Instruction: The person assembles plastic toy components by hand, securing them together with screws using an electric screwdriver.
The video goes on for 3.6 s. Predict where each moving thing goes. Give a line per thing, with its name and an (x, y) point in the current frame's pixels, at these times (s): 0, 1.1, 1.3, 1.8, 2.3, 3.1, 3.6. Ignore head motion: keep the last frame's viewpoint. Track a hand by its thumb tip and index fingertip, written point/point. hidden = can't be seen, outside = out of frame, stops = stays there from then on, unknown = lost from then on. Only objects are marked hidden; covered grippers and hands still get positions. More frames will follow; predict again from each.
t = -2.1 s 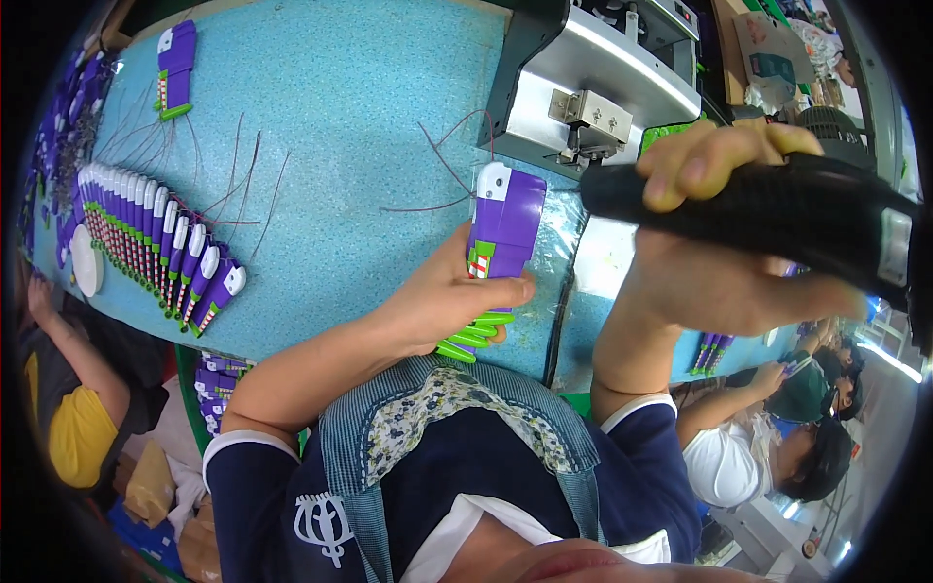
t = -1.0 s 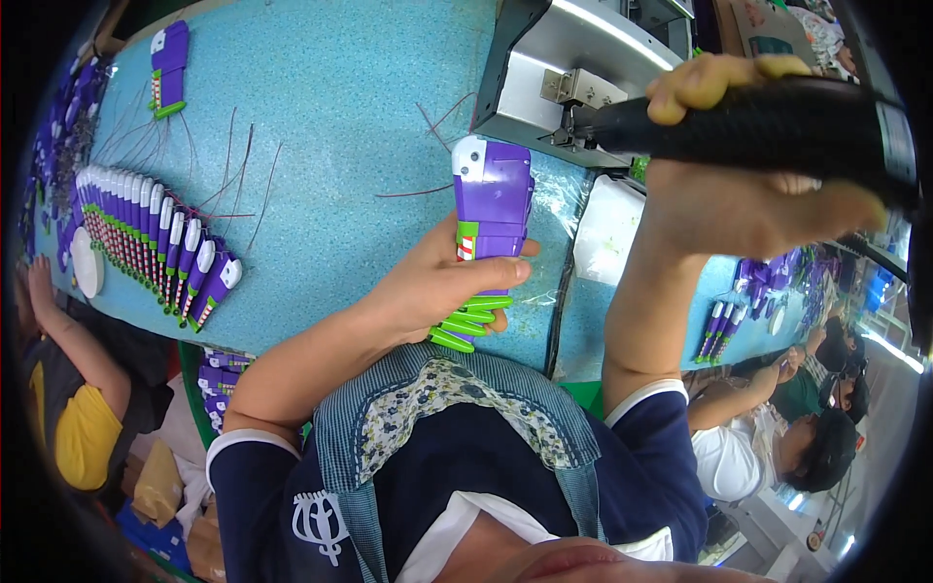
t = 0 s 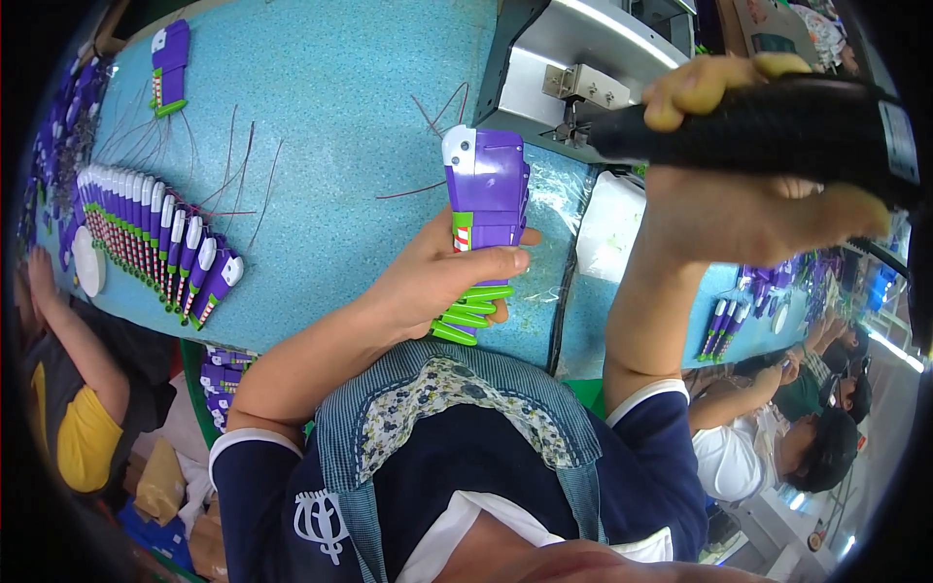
black electric screwdriver: (765, 128) (700, 209) (694, 209) (700, 219) (697, 215) (694, 204) (800, 159)
bunch of purple toy parts: (484, 226) outside outside outside outside outside hidden
pair of purple toy parts: (171, 67) (171, 67) (171, 67) (171, 67) (166, 66) (236, 12) (483, 258)
left hand: (529, 261)/(519, 227) outside outside outside (182, 42)/(147, 46) (260, 5)/(243, 19) (515, 256)/(505, 227)
right hand: (859, 267)/(784, 59) (749, 302)/(691, 147) (738, 299)/(680, 152) (738, 295)/(682, 164) (733, 297)/(665, 148) (728, 273)/(662, 139) (856, 270)/(785, 74)

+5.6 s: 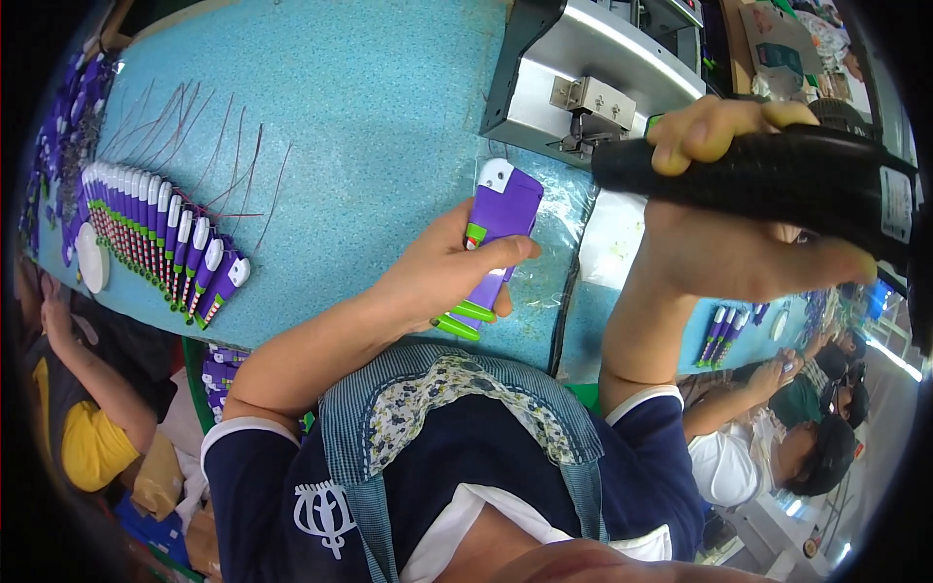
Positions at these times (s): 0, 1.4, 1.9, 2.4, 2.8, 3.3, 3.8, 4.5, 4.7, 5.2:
black electric screwdriver: (765, 178) (740, 214) (765, 163) (727, 215) (710, 194) (831, 209) (767, 275) (749, 282) (744, 240) (680, 219)
pair of purple toy parts: (493, 245) (492, 250) (485, 242) (488, 243) (450, 226) (462, 231) (474, 235) (476, 241) (456, 207) outside
left hand: (537, 247)/(523, 232) (528, 252)/(522, 238) (525, 235)/(520, 228) (523, 239)/(520, 227) (488, 220)/(492, 212) (491, 238)/(500, 226) (505, 257)/(508, 233) (500, 257)/(497, 233) (442, 215)/(446, 200) outside
right hand: (849, 308)/(788, 106) (821, 326)/(748, 130) (843, 287)/(790, 95) (803, 326)/(707, 134) (772, 303)/(682, 123) (862, 412)/(898, 190) (848, 422)/(830, 165) (822, 412)/(744, 156) (832, 358)/(763, 125) (742, 289)/(669, 152)

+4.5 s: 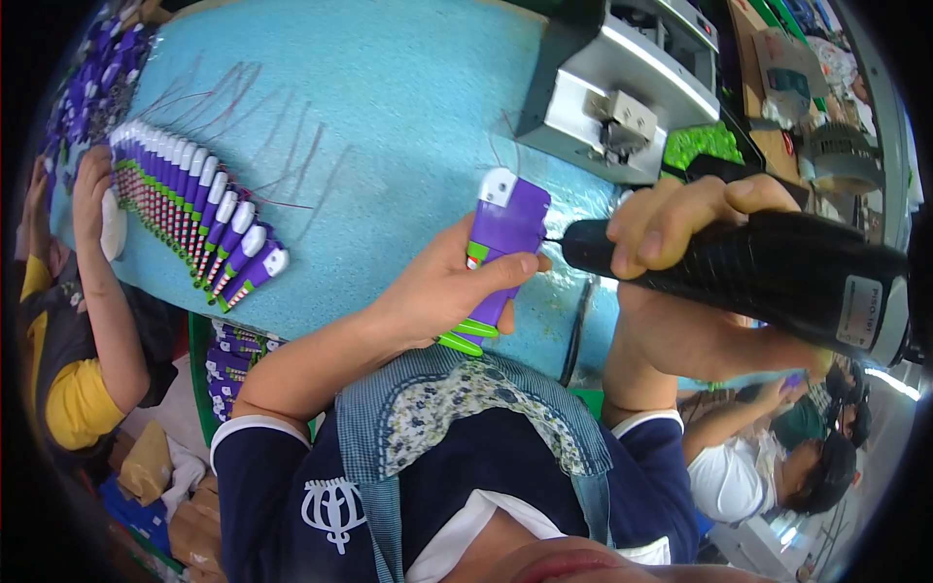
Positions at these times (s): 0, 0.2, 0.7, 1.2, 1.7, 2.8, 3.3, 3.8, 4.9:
black electric screwdriver: (758, 270) (753, 245) (698, 235) (708, 236) (704, 235) (698, 236) (700, 253) (686, 240) (692, 256)
pair of purple toy parts: (499, 259) (462, 219) outside outside outside outside hidden hidden hidden
trio of purple toy parts with wires: (242, 259) (242, 259) (242, 259) (242, 259) (242, 259) (242, 259) (242, 259) (224, 270) (367, 281)
left hand: (539, 263)/(532, 244) (493, 219)/(490, 209) outside outside outside outside (205, 205)/(214, 110) (262, 293)/(219, 247) (380, 293)/(343, 211)
right hand: (826, 382)/(751, 170) (831, 344)/(767, 150) (751, 292)/(689, 178) (752, 285)/(702, 185) (751, 284)/(695, 185) (748, 290)/(684, 191) (742, 312)/(690, 185) (731, 306)/(672, 176) (726, 332)/(667, 181)

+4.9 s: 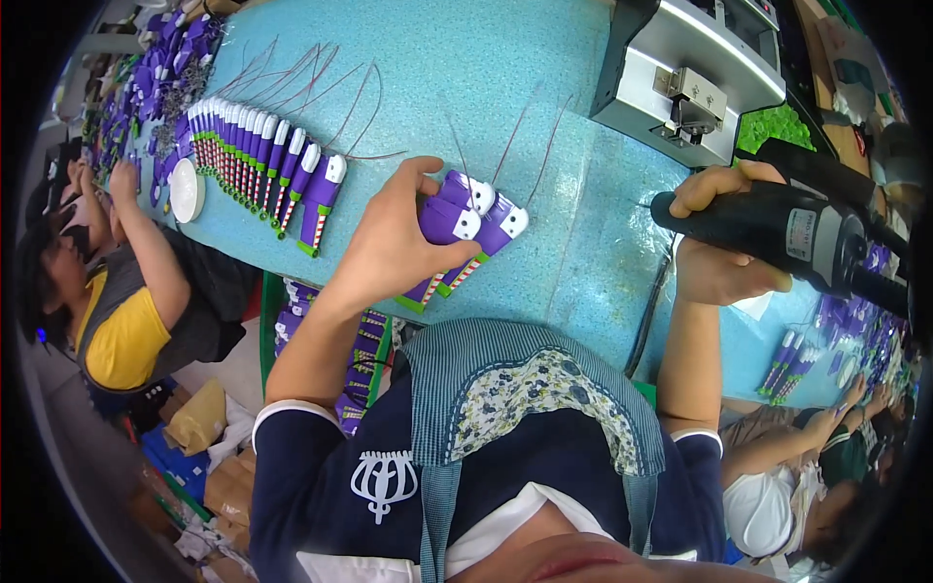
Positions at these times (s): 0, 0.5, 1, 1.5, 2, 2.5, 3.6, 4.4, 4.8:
black electric screwdriver: (758, 223) (762, 214) (792, 233) (841, 195) (801, 233) (827, 151) (822, 197) (837, 155) (822, 209)
trio of purple toy parts with wires: (458, 233) (462, 252) (497, 216) (592, 221) (599, 232) (591, 221) (593, 222) (596, 226) (607, 240)
left hand: (469, 246)/(435, 170) (475, 285)/(461, 226) (524, 259)/(513, 206) (635, 233)/(622, 189) (639, 251)/(631, 208) (636, 240)/(624, 195) (633, 240)/(618, 193) (633, 244)/(616, 189) (640, 266)/(632, 206)
right hand: (786, 301)/(735, 151) (788, 289)/(725, 141) (823, 348)/(779, 153) (902, 344)/(850, 106) (839, 398)/(810, 147) (915, 315)/(844, 87) (910, 346)/(851, 113) unknown

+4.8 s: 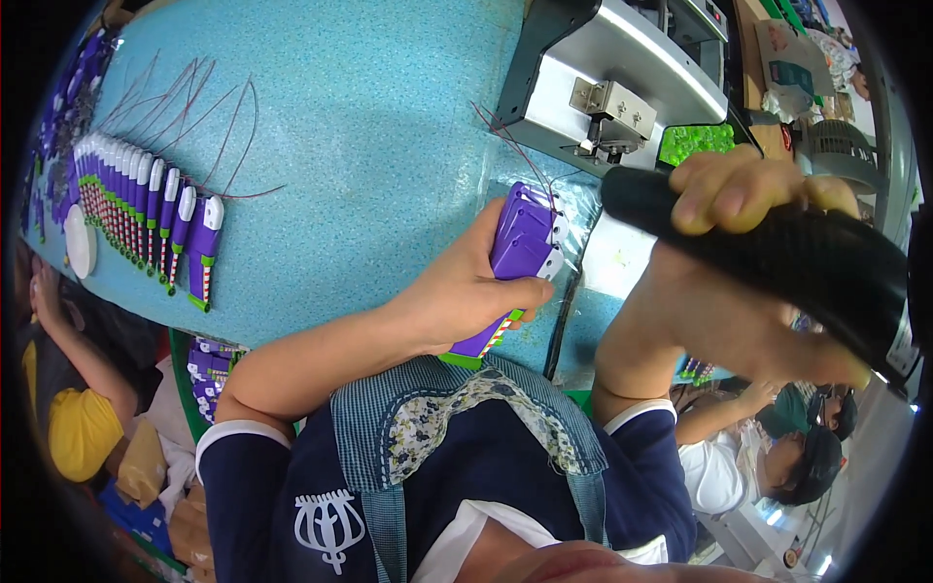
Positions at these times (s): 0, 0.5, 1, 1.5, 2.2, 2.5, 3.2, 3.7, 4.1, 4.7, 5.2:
black electric screwdriver: (773, 255) (742, 270) (779, 244) (743, 284) (775, 212) (741, 292) (773, 287) (765, 278) (745, 268) (727, 276) (722, 277)
trio of purple toy parts with wires: (513, 265) (517, 270) (516, 272) (515, 272) (511, 261) (516, 263) (426, 239) (469, 34) (476, 42) stops
trio of purple toy parts with wires: (185, 238) (185, 238) (185, 238) (185, 238) (185, 238) (185, 238) (185, 238) (185, 238) (185, 238) (305, 231) (318, 245)
left hand: (552, 292)/(537, 222) (554, 305)/(544, 235) (559, 305)/(546, 237) (560, 295)/(544, 236) (562, 259)/(536, 225) (564, 259)/(537, 222) (372, 182)/(478, 196) (488, 9)/(428, 5) (260, 226)/(205, 163) (315, 204)/(257, 148) (331, 255)/(294, 200)
right hand: (852, 400)/(832, 172) (825, 413)/(792, 181) (852, 384)/(840, 170) (813, 422)/(789, 193) (856, 354)/(818, 146) (806, 445)/(793, 208) (829, 383)/(812, 205) (822, 361)/(783, 201) (814, 327)/(757, 181) (810, 342)/(747, 191) (806, 357)/(744, 190)

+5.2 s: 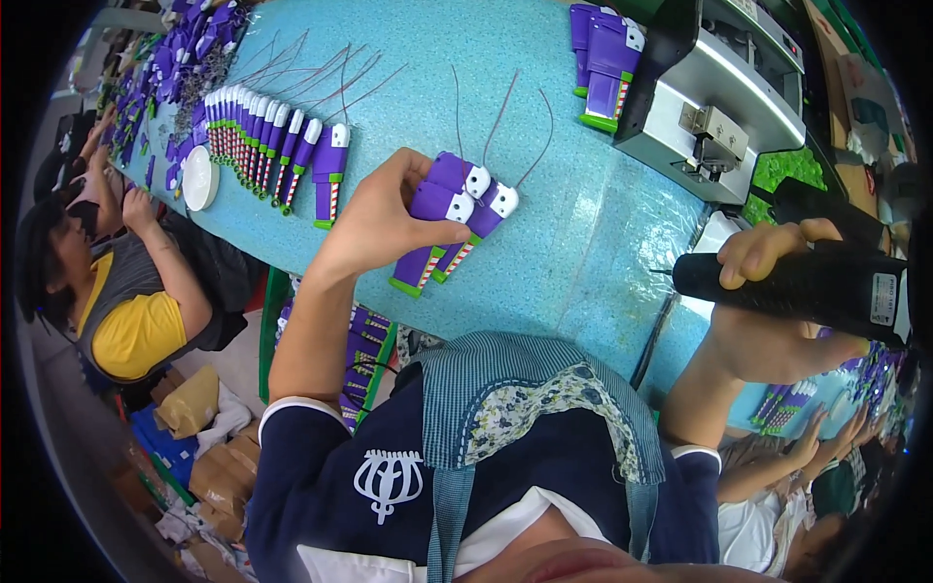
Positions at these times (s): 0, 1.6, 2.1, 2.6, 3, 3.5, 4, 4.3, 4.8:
black electric screwdriver: (795, 286) (817, 286) (805, 274) (840, 228) (801, 288) (789, 280) (837, 200) (809, 298) (809, 258)
trio of purple toy parts with wires: (452, 219) (616, 249) (616, 246) (617, 249) (613, 247) (613, 242) stops
left hand: (460, 233)/(433, 181) (659, 276)/(648, 232) (658, 275)/(648, 225) (657, 272)/(643, 226) (653, 280)/(639, 212) (653, 274)/(636, 204) (653, 255)/(635, 222) (651, 271)/(637, 214) (647, 265)/(629, 215)
right hand: (864, 377)/(813, 203) (850, 457)/(856, 209) (845, 431)/(832, 202) (900, 384)/(863, 150) (861, 446)/(846, 211) (848, 441)/(828, 211) unknown

